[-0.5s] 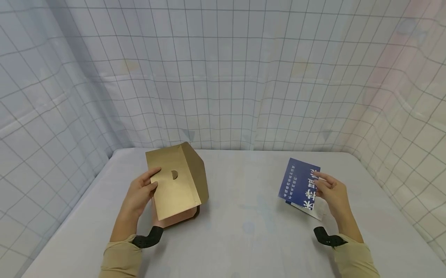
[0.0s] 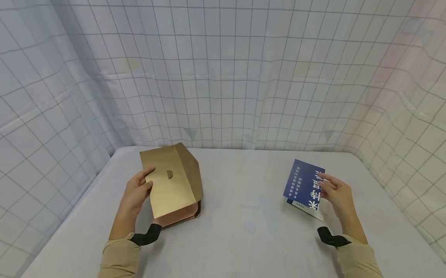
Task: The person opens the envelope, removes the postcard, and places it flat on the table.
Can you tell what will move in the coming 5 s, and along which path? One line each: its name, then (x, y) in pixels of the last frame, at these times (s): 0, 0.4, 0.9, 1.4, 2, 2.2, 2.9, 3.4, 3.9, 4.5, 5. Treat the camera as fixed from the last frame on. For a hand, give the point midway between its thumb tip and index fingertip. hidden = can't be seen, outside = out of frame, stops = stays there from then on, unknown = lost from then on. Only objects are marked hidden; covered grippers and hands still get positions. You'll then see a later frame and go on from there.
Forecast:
gold envelope: (171, 179) (164, 178) (163, 181) (165, 184) (166, 185) (166, 185) (169, 190) (171, 192) stops
blue postcard with white characters: (305, 185) (306, 186) (308, 187) (312, 190) (312, 193) (311, 194) stops
left hand: (146, 173) (138, 174) (137, 177) (140, 179) (141, 180) (141, 181) (145, 185) (147, 187) stops
right hand: (311, 177) (314, 179) (316, 180) (319, 184) (319, 188) (319, 189) (319, 192) (322, 192) (325, 193) (328, 194) (331, 194)

